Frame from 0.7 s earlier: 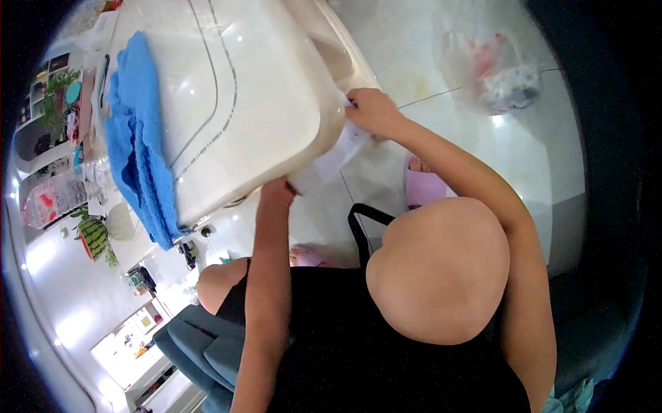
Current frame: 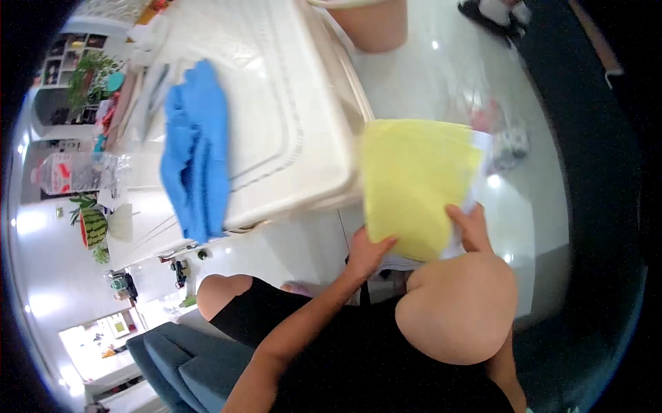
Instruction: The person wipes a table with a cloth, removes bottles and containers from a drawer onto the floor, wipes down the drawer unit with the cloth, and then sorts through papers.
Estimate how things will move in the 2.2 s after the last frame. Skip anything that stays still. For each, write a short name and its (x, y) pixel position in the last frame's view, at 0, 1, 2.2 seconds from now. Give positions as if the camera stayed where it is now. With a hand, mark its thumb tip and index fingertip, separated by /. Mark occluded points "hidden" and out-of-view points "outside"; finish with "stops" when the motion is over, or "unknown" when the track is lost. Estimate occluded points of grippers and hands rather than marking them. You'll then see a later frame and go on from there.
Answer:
stack of yellow and white papers: (422, 189) (137, 165) (159, 163)
left hand: (395, 237)/(387, 223) (120, 190)/(120, 170) (145, 212)/(137, 194)
right hand: (449, 205)/(450, 197) (122, 123)/(143, 115) (207, 133)/(185, 112)

